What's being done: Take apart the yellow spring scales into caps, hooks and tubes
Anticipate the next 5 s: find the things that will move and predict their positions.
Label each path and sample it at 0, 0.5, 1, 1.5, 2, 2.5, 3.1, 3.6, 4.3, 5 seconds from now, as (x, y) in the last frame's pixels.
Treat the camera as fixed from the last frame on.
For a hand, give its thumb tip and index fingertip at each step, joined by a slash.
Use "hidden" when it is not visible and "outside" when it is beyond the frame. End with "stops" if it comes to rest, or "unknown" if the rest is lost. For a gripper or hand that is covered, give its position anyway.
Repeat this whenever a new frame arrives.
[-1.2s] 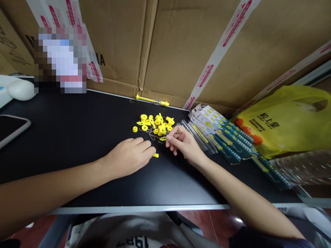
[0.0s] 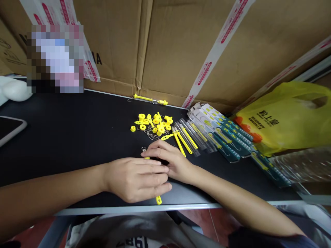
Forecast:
yellow scale rod with metal spring: (154, 178) (150, 150) (170, 152) (164, 141) (152, 141) (149, 146) (155, 149) (187, 124) hidden hidden
round yellow cap: hidden (153, 155) (162, 152) (172, 138) (171, 136) (163, 145) (157, 140) stops
left hand: (159, 189)/(169, 188) (154, 162)/(161, 144) (155, 158)/(148, 155) (150, 149)/(146, 150) (142, 140)/(138, 143) (143, 144)/(138, 144) (146, 145)/(144, 146) (147, 148)/(151, 134) (146, 150)/(151, 146) (146, 147)/(151, 145)
right hand: (152, 165)/(143, 157) (154, 160)/(157, 157) (154, 159)/(153, 151) (166, 143)/(167, 137) (169, 137)/(164, 136) (163, 148)/(160, 147) (166, 144)/(162, 148) (185, 128)/(189, 133) (187, 129)/(194, 131) (172, 141)/(179, 144)

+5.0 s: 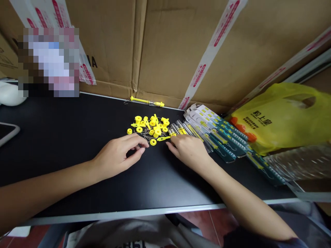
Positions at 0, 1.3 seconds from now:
assembled yellow spring scale: (147, 102) (125, 92)
left hand: (142, 150)/(147, 148) (135, 98)/(136, 93)

